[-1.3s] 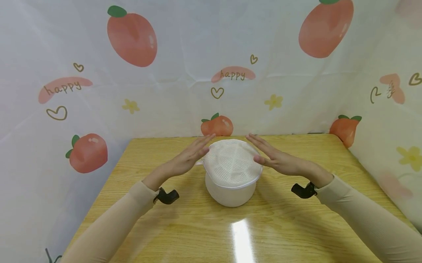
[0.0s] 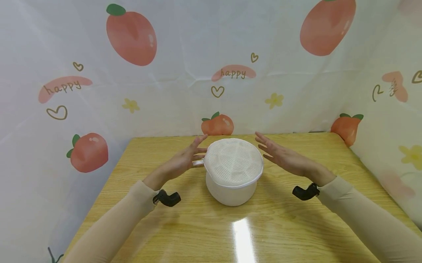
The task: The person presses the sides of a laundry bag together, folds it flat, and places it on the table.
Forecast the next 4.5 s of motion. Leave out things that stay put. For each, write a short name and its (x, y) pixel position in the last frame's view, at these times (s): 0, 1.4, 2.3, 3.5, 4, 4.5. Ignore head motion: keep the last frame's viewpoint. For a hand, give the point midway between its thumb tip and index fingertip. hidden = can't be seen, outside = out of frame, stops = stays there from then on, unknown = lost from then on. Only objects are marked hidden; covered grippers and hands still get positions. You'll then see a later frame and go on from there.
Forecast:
left hand: (202, 138) (202, 146) (205, 149) (214, 160) (215, 160) (212, 162)
right hand: (261, 138) (259, 144) (253, 146) (243, 150) (231, 148) (231, 153)

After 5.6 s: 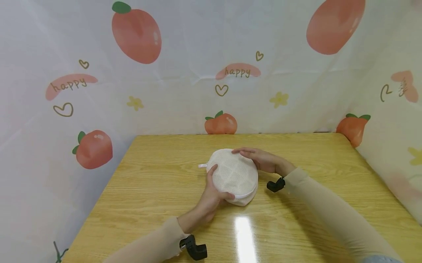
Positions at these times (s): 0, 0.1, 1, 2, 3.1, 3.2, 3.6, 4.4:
left hand: (224, 181) (224, 181) (209, 174) (214, 176) (222, 166) (226, 165) (231, 170) (228, 173)
right hand: (235, 153) (235, 153) (236, 151) (233, 152) (238, 155) (238, 155) (238, 154) (234, 176)

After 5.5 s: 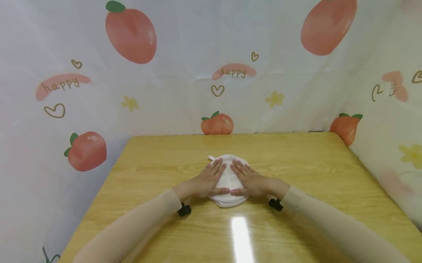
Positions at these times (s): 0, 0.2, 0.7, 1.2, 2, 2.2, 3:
left hand: (225, 177) (225, 177) (228, 181) (239, 203) stops
right hand: (230, 178) (229, 178) (235, 158) (216, 160) (220, 167) stops

